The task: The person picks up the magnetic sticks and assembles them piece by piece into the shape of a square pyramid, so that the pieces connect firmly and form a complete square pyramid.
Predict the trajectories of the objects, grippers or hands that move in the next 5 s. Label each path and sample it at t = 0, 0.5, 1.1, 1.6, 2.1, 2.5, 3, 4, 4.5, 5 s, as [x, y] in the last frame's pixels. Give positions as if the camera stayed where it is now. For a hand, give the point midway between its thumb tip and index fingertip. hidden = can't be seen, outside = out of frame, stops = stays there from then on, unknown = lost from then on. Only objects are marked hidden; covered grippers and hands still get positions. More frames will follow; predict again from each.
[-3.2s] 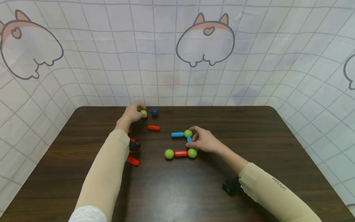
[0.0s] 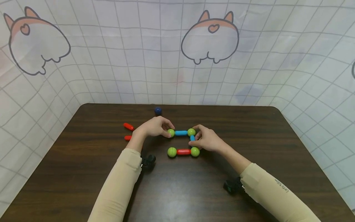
magnetic ball-and-stick frame: [184, 142] [184, 143] [185, 141] [184, 138] [184, 136] [185, 134] [185, 132] [183, 131] stops
green magnetic ball: [171, 133] [172, 134] [173, 131] [173, 129] [174, 127] [174, 125] [174, 124] [173, 122] stops
red magnetic stick: [158, 125] [158, 125] [158, 125] [160, 123] [160, 122] [160, 123] [162, 124] [170, 128] [173, 129] [174, 129]
left hand: [172, 132] [172, 130] [163, 121] [160, 120] [160, 121] [161, 123] [162, 124] [170, 126] stops
right hand: [190, 135] [191, 135] [192, 134] [192, 132] [193, 129] [193, 128] [192, 126] stops

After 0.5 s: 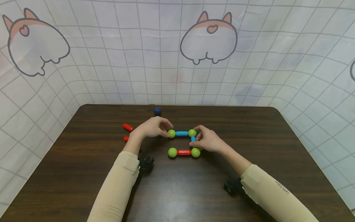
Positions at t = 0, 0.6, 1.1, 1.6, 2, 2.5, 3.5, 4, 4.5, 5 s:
magnetic ball-and-stick frame: [184, 143] [185, 141] [184, 138] [184, 136] [185, 134] [184, 133] stops
green magnetic ball: [171, 134] [173, 132] [173, 130] [173, 127] [174, 125] [173, 124] stops
red magnetic stick: [158, 125] [158, 125] [159, 123] [160, 123] [160, 123] [161, 124] [169, 128] [173, 129] stops
left hand: [171, 131] [162, 121] [160, 121] [160, 122] [161, 123] [162, 124] [170, 126] stops
right hand: [191, 136] [192, 134] [192, 132] [192, 130] [192, 128] [192, 126] stops

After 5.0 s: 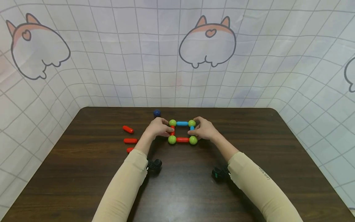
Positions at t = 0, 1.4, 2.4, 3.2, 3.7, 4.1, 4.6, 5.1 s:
magnetic ball-and-stick frame: [183, 132] [184, 133] [186, 137] stops
red magnetic stick: [172, 131] [174, 132] [175, 136] [174, 137] stops
red magnetic stick: [130, 141] hidden [134, 140] [144, 131] [153, 126] [159, 127] [167, 124] [172, 122]
left hand: [171, 126] [144, 134] [137, 140] [147, 132] [155, 127] [160, 125] [167, 122] [172, 121]

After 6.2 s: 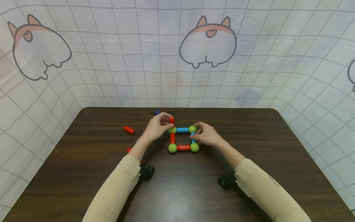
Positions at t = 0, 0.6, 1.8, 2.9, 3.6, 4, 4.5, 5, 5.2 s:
green magnetic ball: [172, 130] [173, 130] [187, 124] [196, 129] stops
red magnetic stick: [172, 139] [173, 139] [178, 128] [186, 129] stops
red magnetic stick: [172, 121] [172, 122] [189, 116] [198, 123] stops
red magnetic stick: [129, 150] [129, 150] [129, 150] [136, 150] [138, 149] [142, 142] [154, 133] [167, 122] [170, 121]
left hand: [173, 121] [162, 124] [152, 129] [140, 146] [141, 147] [145, 143] [156, 133] [168, 123] [171, 122]
right hand: [191, 131] [191, 131] [196, 137] [193, 132] [194, 132] [194, 131] stops

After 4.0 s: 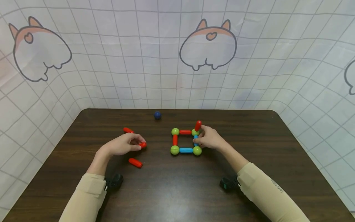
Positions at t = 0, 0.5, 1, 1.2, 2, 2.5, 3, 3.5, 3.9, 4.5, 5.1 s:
green magnetic ball: [195, 132] [194, 132] [194, 133] [194, 133] [194, 133] [194, 133] [197, 134] [197, 134] [198, 140] [198, 144] [197, 147]
red magnetic stick: [185, 132] [184, 132] [185, 133] [185, 133] [184, 133] [184, 133] [187, 132] [187, 132] [192, 133] [195, 135] [194, 136]
red magnetic stick: [198, 126] [197, 126] [197, 126] [197, 126] [196, 125] [195, 125] [199, 127] [199, 127] [201, 134] [201, 138] [200, 140]
red magnetic stick: [143, 145] [154, 135] [167, 125] [170, 124] [174, 125] [173, 125] [178, 123] [178, 123] [188, 119] [194, 121] [195, 123]
left hand: [144, 145] [156, 135] [168, 125] [171, 124] [175, 124] [174, 124] [171, 124] [169, 124] [168, 124] [164, 130] [149, 150]

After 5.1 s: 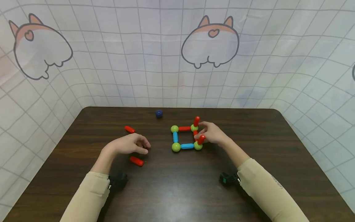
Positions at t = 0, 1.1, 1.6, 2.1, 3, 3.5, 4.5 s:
red magnetic stick: [136, 161] [141, 152] [146, 147] [154, 137] [169, 125] [176, 124] [177, 124]
left hand: [150, 148] [144, 152] [149, 147] [157, 136] [171, 125] [178, 123] [178, 123]

